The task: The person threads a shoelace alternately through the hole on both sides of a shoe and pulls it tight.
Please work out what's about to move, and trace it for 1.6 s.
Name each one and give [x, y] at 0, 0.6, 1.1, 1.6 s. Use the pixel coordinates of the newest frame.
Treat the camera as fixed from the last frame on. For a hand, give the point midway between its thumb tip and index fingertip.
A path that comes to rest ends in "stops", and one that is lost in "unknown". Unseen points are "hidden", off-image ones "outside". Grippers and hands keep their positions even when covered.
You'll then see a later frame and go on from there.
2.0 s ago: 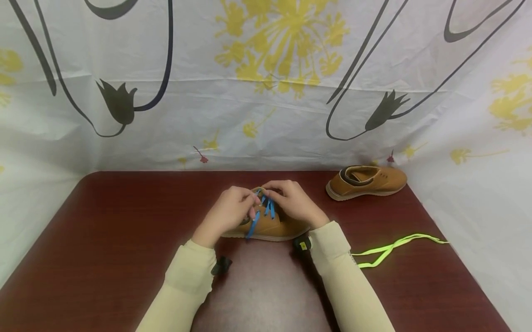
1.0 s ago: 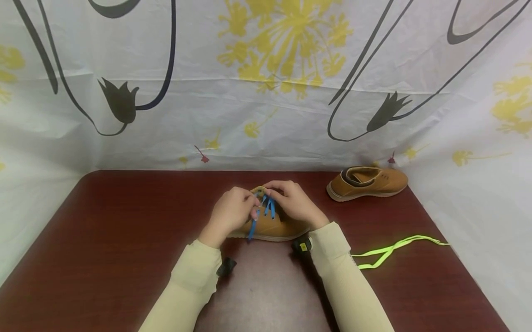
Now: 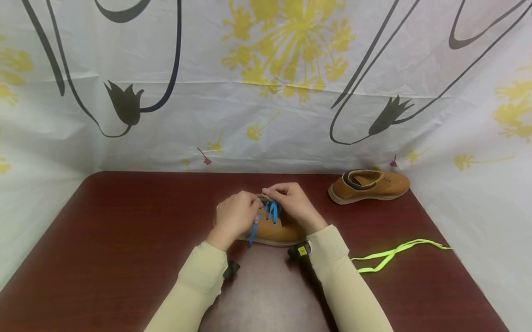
left hand: [266, 204] [263, 198] [250, 196] [249, 196]
right hand: [268, 192] [267, 192] [270, 188] [273, 180]

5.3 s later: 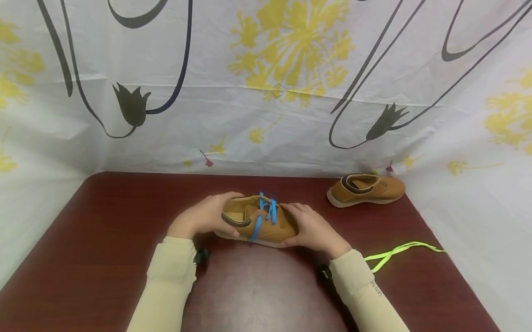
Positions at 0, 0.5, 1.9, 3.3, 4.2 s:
large tan shoe: [263, 227] [243, 222] [187, 215] [179, 209] [179, 210]
blue shoelace: [269, 209] [249, 205] [191, 198] [182, 194] [182, 194]
left hand: [246, 215] [224, 210] [194, 194] [212, 198] [259, 219]
right hand: [284, 224] [264, 219] [207, 209] [308, 201] [363, 186]

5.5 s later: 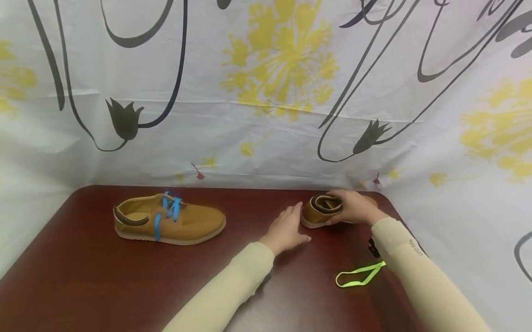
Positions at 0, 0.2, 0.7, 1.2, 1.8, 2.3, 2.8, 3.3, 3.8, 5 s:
small tan shoe: [334, 211] [327, 214] [306, 225] [275, 236] [261, 241] [259, 242] [258, 241] [260, 241] [264, 241] [267, 239]
neon green shoelace: [376, 267] [376, 267] [376, 267] [376, 267] [376, 267] [376, 267] [385, 276] [377, 274] [367, 276] [302, 270]
left hand: [311, 218] [310, 216] [290, 226] [256, 233] [237, 240] [236, 240] [236, 239] [245, 233] [269, 230] [271, 243]
right hand: [330, 211] [321, 215] [291, 226] [287, 234] [392, 255] [423, 257] [417, 249] [391, 224] [363, 219] [280, 249]

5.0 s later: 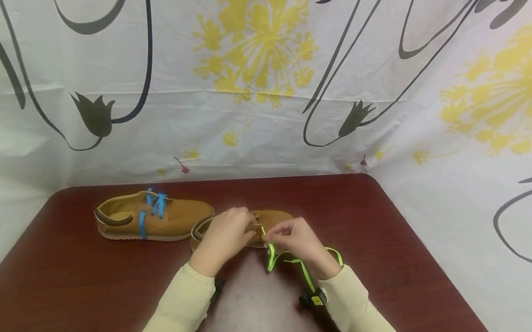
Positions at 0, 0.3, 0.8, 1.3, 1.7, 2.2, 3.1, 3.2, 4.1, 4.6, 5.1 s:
small tan shoe: [252, 231] [252, 231] [252, 232] [252, 232] [252, 232] [251, 231] [248, 234] [248, 234] [242, 233] [242, 234] [240, 239]
neon green shoelace: [287, 259] [284, 259] [275, 261] [274, 262] [274, 261] [273, 262] [265, 255] [265, 253] [259, 236] [253, 228] [263, 246]
left hand: [259, 234] [258, 235] [257, 235] [255, 228] [253, 231] [258, 235] [260, 212] [260, 208] [211, 173] [181, 169] [234, 192]
right hand: [268, 239] [267, 243] [265, 244] [264, 241] [263, 239] [262, 240] [265, 234] [265, 234] [266, 235] [266, 234] [242, 209]

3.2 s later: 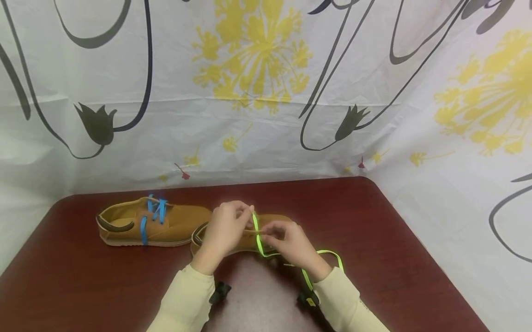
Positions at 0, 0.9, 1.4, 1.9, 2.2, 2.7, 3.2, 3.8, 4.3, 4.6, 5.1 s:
neon green shoelace: [263, 254] [257, 236] [252, 228] [260, 244] [260, 244] [260, 239] [266, 244] [265, 248] stops
left hand: [259, 211] [210, 176] [180, 172] [232, 193] [243, 198] [250, 199] [257, 217] [250, 211] stops
right hand: [264, 237] [265, 238] [265, 237] [241, 210] [239, 213] [253, 202] [262, 197] [263, 216] [260, 223] stops

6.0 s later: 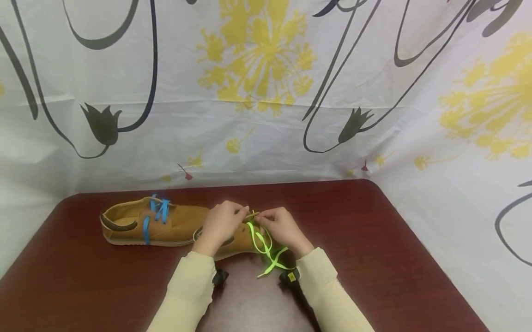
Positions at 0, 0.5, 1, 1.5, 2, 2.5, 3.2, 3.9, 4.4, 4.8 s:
neon green shoelace: [267, 251] [266, 249] [264, 242] [261, 233] [259, 232] [260, 239] [260, 239] [261, 237] stops
left hand: [251, 216] [260, 213] [254, 200] [249, 184] [243, 149] [235, 130] [240, 209] [260, 211] [258, 191] [254, 171]

